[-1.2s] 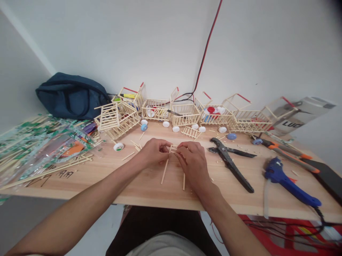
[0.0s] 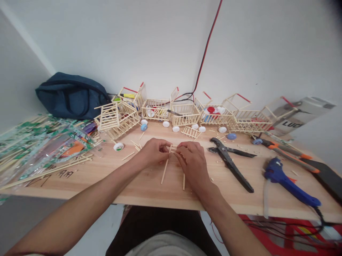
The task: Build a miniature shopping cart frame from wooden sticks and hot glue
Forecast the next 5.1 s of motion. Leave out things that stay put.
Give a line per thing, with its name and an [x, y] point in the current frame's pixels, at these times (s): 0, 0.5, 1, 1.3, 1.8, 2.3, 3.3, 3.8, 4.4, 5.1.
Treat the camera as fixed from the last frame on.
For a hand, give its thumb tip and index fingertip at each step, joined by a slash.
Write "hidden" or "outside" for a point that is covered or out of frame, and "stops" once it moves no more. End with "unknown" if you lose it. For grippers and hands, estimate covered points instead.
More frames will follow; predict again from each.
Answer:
left hand: [171, 157]/[177, 150] [170, 157]/[177, 150] [171, 157]/[176, 150] [170, 157]/[176, 150] [171, 157]/[177, 150] [174, 156]/[176, 147] [173, 153]/[174, 147] [173, 158]/[178, 148] [169, 157]/[180, 148] [174, 151]/[180, 141]

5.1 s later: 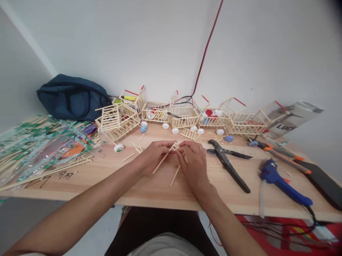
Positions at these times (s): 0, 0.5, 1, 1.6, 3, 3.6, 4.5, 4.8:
wooden stick frame with short crossbars: [173, 154] [175, 153] [176, 154] [177, 154] [172, 140] [174, 140] [173, 143] [171, 142]
left hand: [174, 152]/[179, 142] [173, 153]/[169, 155] [176, 155]/[172, 158] [177, 156]/[172, 157] [174, 142]/[168, 149] [174, 142]/[169, 149] [173, 145]/[170, 155] [170, 143]/[171, 151]
right hand: [179, 151]/[177, 153] [180, 150]/[180, 153] [180, 151]/[180, 153] [181, 150]/[179, 153] [173, 138]/[172, 140] [176, 138]/[174, 140] stops

